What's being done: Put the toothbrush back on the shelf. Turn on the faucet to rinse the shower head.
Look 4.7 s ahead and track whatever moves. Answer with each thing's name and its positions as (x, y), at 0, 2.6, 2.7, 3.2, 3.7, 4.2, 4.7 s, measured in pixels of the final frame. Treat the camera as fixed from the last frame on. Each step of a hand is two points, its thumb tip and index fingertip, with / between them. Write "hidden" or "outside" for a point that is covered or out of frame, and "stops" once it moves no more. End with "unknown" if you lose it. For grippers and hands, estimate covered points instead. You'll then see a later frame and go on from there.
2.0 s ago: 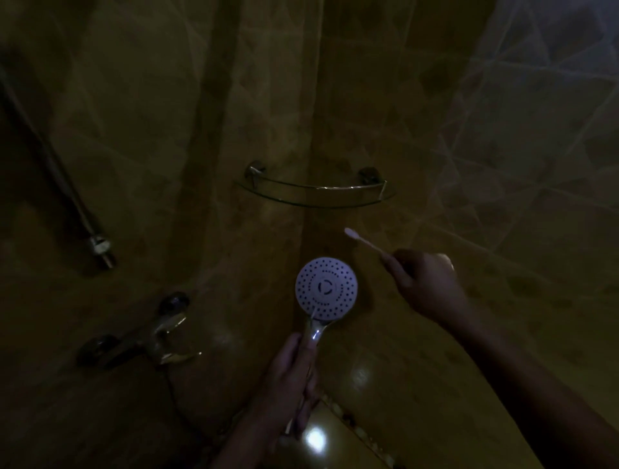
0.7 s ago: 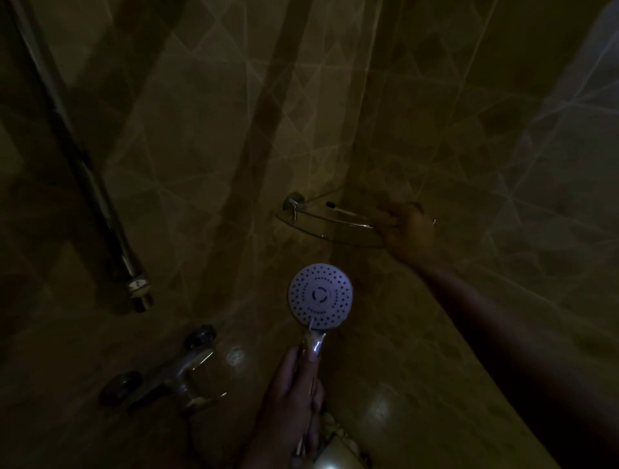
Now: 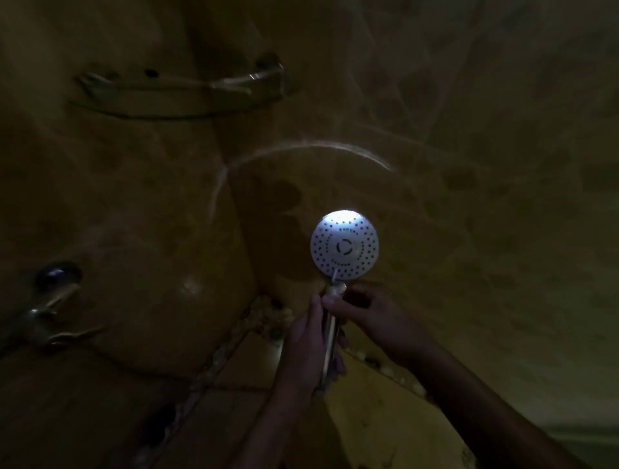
round chrome handheld shower head: (338, 285) (317, 299) (302, 295) (258, 288) (265, 297) (265, 299) (265, 282)
flexible metal shower hose: (218, 386) (241, 394) (220, 401) (141, 438) (169, 414) (151, 422) (150, 376)
chrome faucet lever: (73, 337) (73, 337) (73, 337) (72, 337) (68, 336) (60, 344) (70, 330)
left hand: (319, 298)/(346, 342) (201, 331)/(203, 325) (164, 331)/(169, 326) (113, 320)/(119, 320) (118, 330)/(123, 328) (117, 330)/(125, 330) (207, 310)/(212, 321)
right hand: (325, 297)/(331, 316) (311, 320)/(307, 321) (294, 314)/(295, 317) (250, 303)/(245, 309) (256, 311)/(255, 319) (258, 313)/(256, 322) (259, 284)/(249, 294)

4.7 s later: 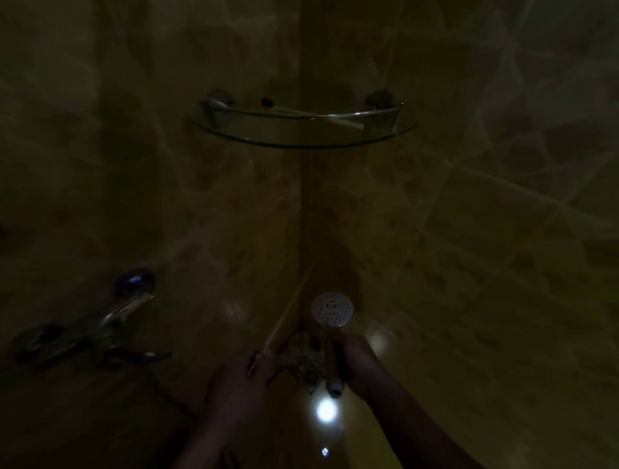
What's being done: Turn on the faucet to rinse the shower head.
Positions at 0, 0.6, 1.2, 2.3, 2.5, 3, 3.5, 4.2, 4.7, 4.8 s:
round chrome handheld shower head: (331, 335) (333, 311) (328, 306) (327, 307) (332, 306) (327, 312) (308, 306) (359, 259) (515, 225) (566, 221)
flexible metal shower hose: (198, 423) (230, 363) (218, 365) (221, 365) (224, 370) (271, 399) (190, 445) (228, 409) outside outside
left hand: (267, 356)/(270, 369) (303, 315)/(295, 331) (322, 306)/(312, 318) (325, 302)/(312, 318) (313, 309)/(301, 318) (277, 322)/(270, 338) (204, 348)/(200, 367) (257, 339)/(256, 359) (377, 364)/(383, 385) (412, 376)/(415, 396)
right hand: (324, 335)/(312, 345) (327, 309)/(322, 316) (329, 315)/(322, 318) (332, 304)/(319, 315) (335, 304)/(325, 310) (331, 307)/(322, 318) (304, 307)/(300, 324) (351, 267)/(343, 268) (485, 239)/(483, 227) (543, 234)/(522, 222)

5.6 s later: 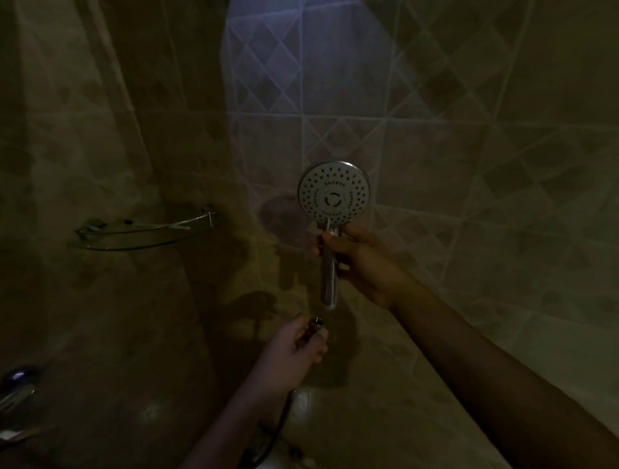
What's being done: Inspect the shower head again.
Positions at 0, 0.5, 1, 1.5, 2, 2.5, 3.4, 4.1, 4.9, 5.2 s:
round chrome handheld shower head: (332, 229) (310, 230) (303, 232) (303, 234) (291, 243) (281, 245) (283, 251) (269, 249) (265, 253) (265, 257)
flexible metal shower hose: (268, 449) (250, 448) (238, 468) (237, 466) (239, 461) (234, 465) (226, 467) outside outside outside
left hand: (323, 332)/(328, 331) (311, 321)/(317, 318) (297, 336)/(304, 337) (300, 339)/(304, 336) (298, 344)/(301, 340) (290, 346)/(293, 343) (287, 350)/(289, 342) (278, 348)/(280, 346) (273, 350)/(274, 349) (271, 351)/(274, 346)
right hand: (324, 238)/(319, 234) (301, 236)/(294, 231) (297, 265)/(287, 240) (290, 271)/(300, 253) (279, 283)/(287, 264) (271, 284)/(280, 275) (264, 290)/(278, 273) (266, 293)/(261, 269) (256, 299)/(263, 278) (249, 298)/(263, 282)

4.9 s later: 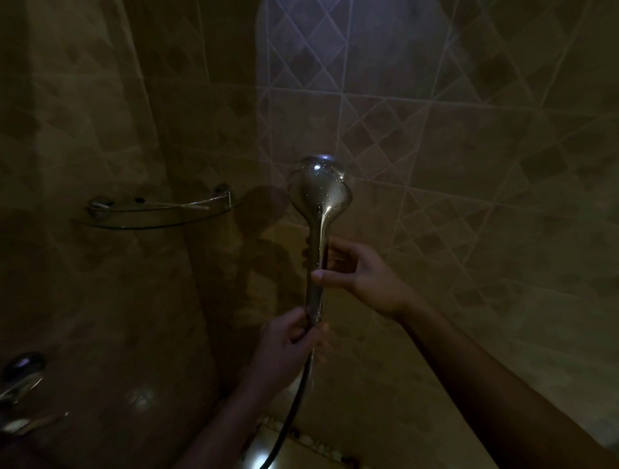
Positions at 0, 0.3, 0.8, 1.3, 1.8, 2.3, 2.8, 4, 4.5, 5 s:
round chrome handheld shower head: (318, 230) (320, 234) (320, 232) (322, 231) (326, 240) (324, 244) (327, 244) (333, 242) (328, 244) (322, 244)
flexible metal shower hose: (276, 450) (272, 451) (270, 452) (272, 455) (272, 462) (278, 463) (277, 464) (277, 467) (274, 468) outside
left hand: (324, 326)/(324, 325) (322, 326)/(324, 322) (320, 327)/(323, 320) (323, 326)/(323, 328) (329, 332)/(325, 337) (331, 336)/(331, 339) (332, 339)/(327, 350) (331, 337)/(330, 345) (326, 332)/(322, 342) (324, 335)/(322, 343)
right hand: (313, 276)/(313, 256) (307, 274)/(315, 259) (312, 273)/(312, 252) (320, 269)/(313, 249) (324, 280)/(319, 256) (316, 286)/(323, 269) (311, 288)/(323, 272) (318, 281)/(331, 273) (322, 292)/(316, 262) (320, 294)/(312, 258)

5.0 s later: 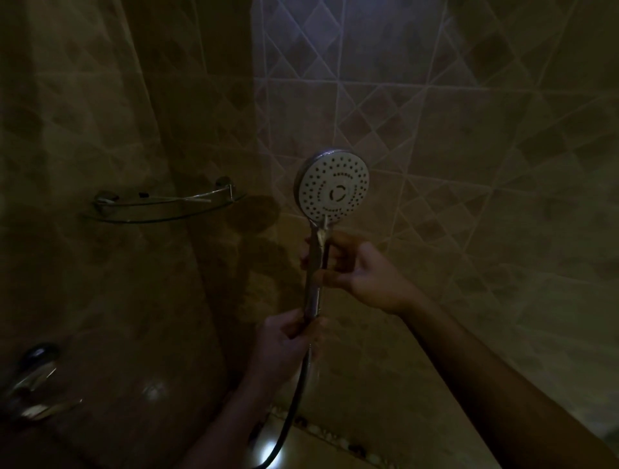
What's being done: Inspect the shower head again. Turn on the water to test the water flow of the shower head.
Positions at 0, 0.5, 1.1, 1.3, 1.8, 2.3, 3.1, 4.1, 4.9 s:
round chrome handheld shower head: (320, 231) (324, 236) (314, 239) (315, 238) (310, 237) (318, 249) (281, 249) (241, 302) (246, 318)
flexible metal shower hose: (276, 451) (272, 454) (269, 460) (269, 460) (264, 462) (274, 467) outside (167, 453) (176, 454)
chrome faucet lever: (50, 409) (50, 409) (50, 409) (50, 409) (50, 409) (50, 409) (50, 409) (27, 406) (33, 409)
left hand: (324, 320)/(322, 328) (325, 323)/(320, 331) (317, 325)/(319, 325) (314, 329)/(316, 333) (311, 331)/(309, 342) (319, 349)/(313, 369) (299, 323)/(293, 331) (75, 406)/(85, 402) (64, 414)/(72, 410)
right hand: (318, 279)/(311, 245) (309, 277)/(311, 245) (305, 275)/(297, 253) (294, 281)/(312, 266) (295, 283)/(305, 263) (285, 256)/(300, 283) (255, 258)/(257, 285) (233, 302)/(236, 307) (237, 314)/(241, 322)

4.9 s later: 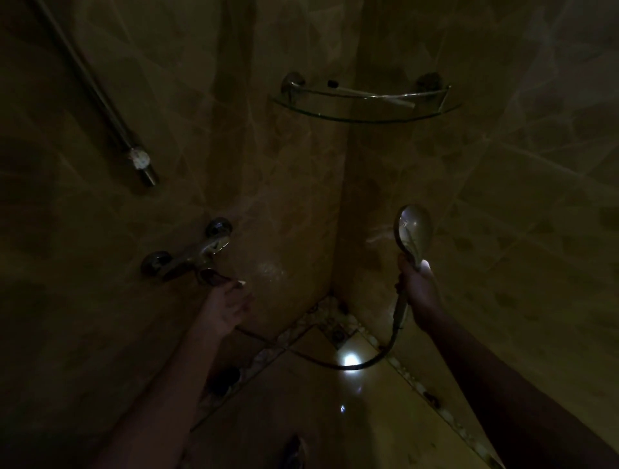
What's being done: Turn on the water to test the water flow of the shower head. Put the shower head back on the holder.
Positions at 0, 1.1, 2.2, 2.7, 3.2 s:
round chrome handheld shower head: (411, 264) (417, 264) (410, 242) (514, 222) outside
flexible metal shower hose: (320, 363) (313, 369) (319, 350) (369, 382) (539, 371)
left hand: (237, 286)/(243, 286) (230, 281)/(239, 286) (304, 292)/(308, 287) (466, 302)/(477, 283) (578, 209)/(594, 194)
right hand: (401, 256)/(405, 266) (406, 257)/(402, 270) (395, 244)/(391, 251) (487, 231)/(517, 236) outside

